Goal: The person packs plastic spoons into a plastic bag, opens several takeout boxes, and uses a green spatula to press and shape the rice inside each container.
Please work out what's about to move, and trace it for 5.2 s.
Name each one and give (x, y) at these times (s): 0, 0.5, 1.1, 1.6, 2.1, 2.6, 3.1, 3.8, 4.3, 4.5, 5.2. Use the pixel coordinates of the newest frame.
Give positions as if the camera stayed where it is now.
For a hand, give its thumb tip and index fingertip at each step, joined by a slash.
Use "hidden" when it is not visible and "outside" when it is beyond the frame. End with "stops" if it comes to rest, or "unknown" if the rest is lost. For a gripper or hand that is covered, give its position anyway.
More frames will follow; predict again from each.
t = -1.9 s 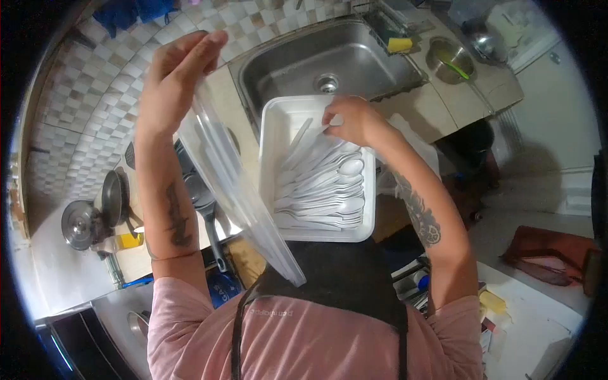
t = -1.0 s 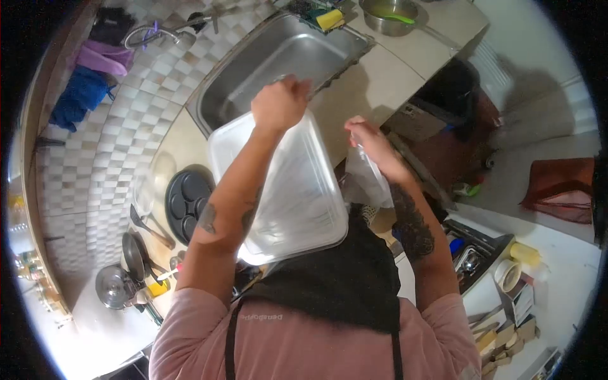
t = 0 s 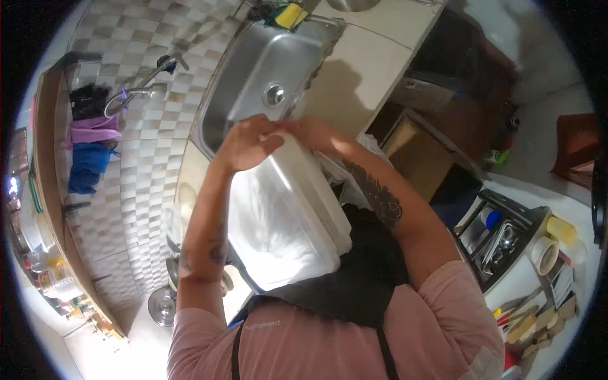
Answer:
clear plastic lid: (277, 214) (266, 220) (259, 220) (258, 220) (280, 198) (288, 187) (350, 272) hidden hidden hidden hidden
white cutlery tub: (295, 211) (295, 211) (295, 211) (295, 211) (297, 197) (289, 188) (351, 267) outside hidden hidden hidden
translucent plastic bag: (347, 176) (372, 144) (374, 136) (365, 170) (368, 204) (390, 219) (403, 367) outside hidden hidden hidden
white plastic spoon and fork: hidden hidden hidden (319, 80) (329, 121) (386, 219) (423, 305) hidden hidden hidden hidden
left hand: (277, 140)/(282, 130) (242, 148)/(246, 138) (246, 142)/(253, 126) (265, 129)/(274, 114) (234, 162)/(223, 147) (255, 223)/(265, 207) (289, 270)/(308, 251) outside unknown
right hand: (283, 124)/(281, 132) (291, 151)/(287, 144) (272, 157)/(272, 153) (312, 101)/(324, 117) (319, 139)/(325, 146) (340, 196)/(333, 189) (384, 314)/(394, 301) outside unknown

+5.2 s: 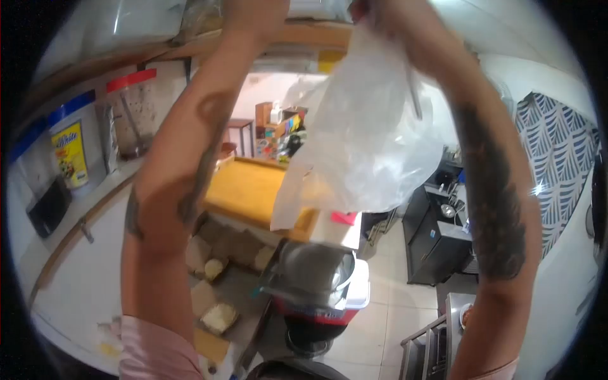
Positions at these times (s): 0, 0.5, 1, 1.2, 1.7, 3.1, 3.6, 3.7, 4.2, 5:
translucent plastic bag: (361, 142) outside outside outside (326, 372) outside outside outside outside outside
white plastic spoon and fork: (414, 90) (199, 343) (211, 374) (201, 375) hidden hidden outside stops
closed brown takeout box: (208, 346) (208, 346) (208, 346) (208, 346) (208, 346) (213, 348) (218, 361) (231, 375) outside (293, 379)
left hand: outside (237, 353)/(239, 339) outside/(228, 377) outside/(214, 374) outside/(268, 374) (202, 357)/(212, 335) (208, 373)/(213, 346) outside/(223, 361) outside (306, 375)/(300, 375)
right hand: outside/(349, 10) (294, 320)/(288, 327) (302, 369)/(297, 353) (324, 365)/(321, 359) (394, 376)/(393, 362) outside (296, 375)/outside (286, 375)/outside outside/(315, 376) outside

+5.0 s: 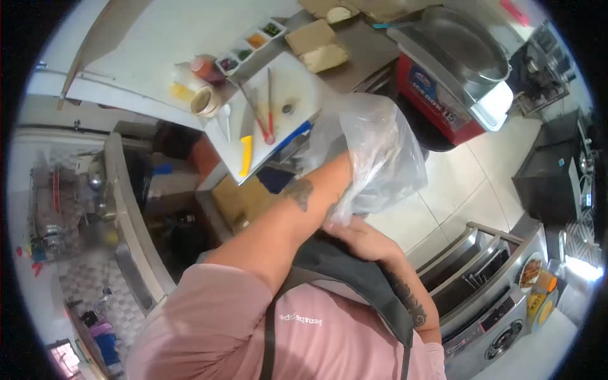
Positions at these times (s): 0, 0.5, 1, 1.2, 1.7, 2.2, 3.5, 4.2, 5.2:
translucent plastic bag: (371, 157) (300, 208) (286, 206) (252, 204) (189, 165) (203, 153) (189, 140) (196, 141) (173, 133)
white plastic spoon and fork: (224, 121) (224, 121) (224, 121) (224, 121) (224, 121) (224, 121) (224, 121) (224, 121) (205, 146)
closed brown takeout box: (372, 152) hidden hidden hidden hidden hidden (198, 138) (189, 141) (189, 141)
left hand: (390, 152)/(383, 151) (345, 160)/(339, 159) (323, 165)/(319, 164) (299, 164)/(297, 161) (217, 147)/(220, 144) (228, 155)/(232, 152) (187, 154)/(194, 144) (180, 161)/(186, 160) (200, 168)/(202, 162)
right hand: (328, 227)/(318, 226) (304, 181)/(275, 144) (308, 167)/(303, 154) (296, 183)/(290, 157) (233, 156)/(224, 145) (228, 151)/(225, 145) (219, 108)/(220, 109) (239, 109)/(240, 112) (193, 116)/(194, 114)

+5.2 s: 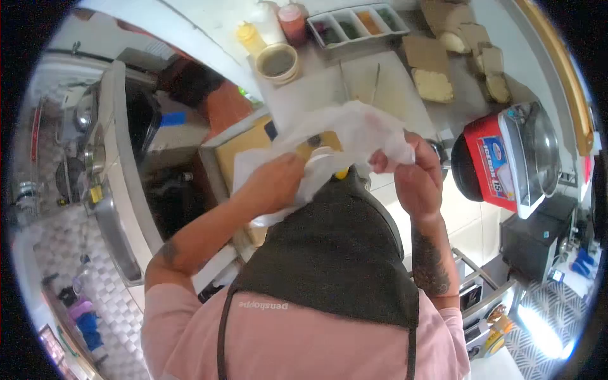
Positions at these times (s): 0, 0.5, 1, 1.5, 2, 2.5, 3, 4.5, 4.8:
translucent plastic bag: (328, 152) (325, 168) (311, 164) (302, 135) (301, 123) (310, 113) (275, 125) (299, 169) (300, 140)
white plastic spoon and fork: (318, 156) (322, 161) (296, 164) hidden hidden hidden hidden hidden hidden
closed brown takeout box: (313, 152) (313, 152) (313, 152) (296, 151) hidden hidden hidden hidden hidden
left hand: (296, 178)/(295, 167) (310, 168)/(311, 157) (260, 195)/(255, 176) (274, 161)/(274, 150) (298, 159)/(297, 131) (292, 166)/(300, 139) (326, 167)/(344, 134) (309, 103)/(317, 92) (264, 118)/(272, 109)
right hand: (404, 167)/(390, 152) (409, 196)/(393, 187) (339, 196)/(344, 127) (301, 170)/(295, 143) (286, 157)/(284, 140) (297, 170)/(306, 126) (292, 153)/(296, 133) (314, 173)/(293, 167) (320, 137)/(307, 128)

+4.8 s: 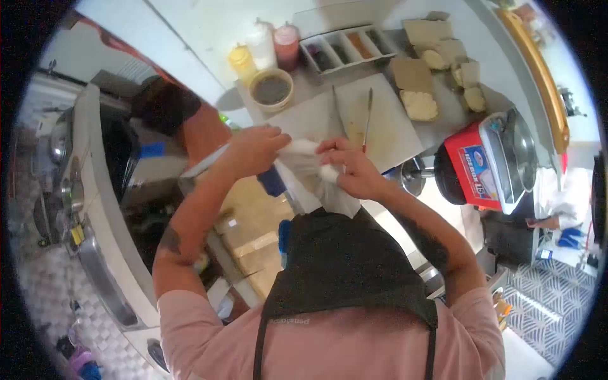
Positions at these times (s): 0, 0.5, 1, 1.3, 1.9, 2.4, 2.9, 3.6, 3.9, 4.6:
translucent plastic bag: (315, 176) (283, 157) (293, 153) (293, 155) (300, 147) (313, 151) (421, 108) (559, 67) (542, 59) hidden
metal tray with steel pan: (519, 152) (519, 152) (519, 152) (519, 152) (519, 152) (519, 152) (519, 152) (530, 160) (532, 178) outside
teal spatula: hidden hidden hidden hidden hidden (492, 125) (492, 125) (492, 125) (504, 144) (434, 349)
left hand: (272, 153)/(280, 143) (307, 177)/(307, 167) (295, 167)/(292, 165) (292, 169)/(291, 167) (306, 175)/(297, 160) (296, 169)/(295, 159) (406, 109)/(402, 98) unknown
right hand: (337, 173)/(324, 164) (309, 152)/(302, 142) (305, 163)/(305, 157) (304, 170)/(302, 165) (315, 161)/(312, 154) (428, 215)/(421, 210) (447, 246)/(442, 243) (510, 201)/(508, 203) (501, 226)/(498, 225) outside

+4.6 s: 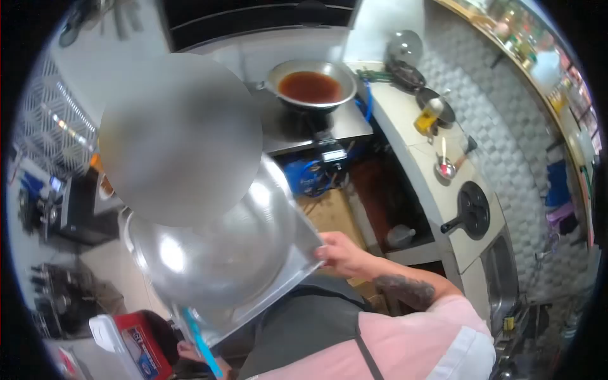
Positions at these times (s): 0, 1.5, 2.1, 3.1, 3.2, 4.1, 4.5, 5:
metal tray with steel pan: (217, 242) (408, 62) (408, 62) (408, 62) (408, 62) hidden hidden hidden
teal spatula: (201, 342) (391, 46) hidden hidden hidden hidden hidden hidden
left hand: (185, 339)/(181, 340) (312, 259)/(312, 266) (329, 302)/(324, 305) outside outside outside outside outside
right hand: (312, 252)/(301, 248) (393, 91)/(389, 92) (337, 263)/(331, 263) (244, 342)/(244, 338) (198, 363)/(191, 362) outside unknown

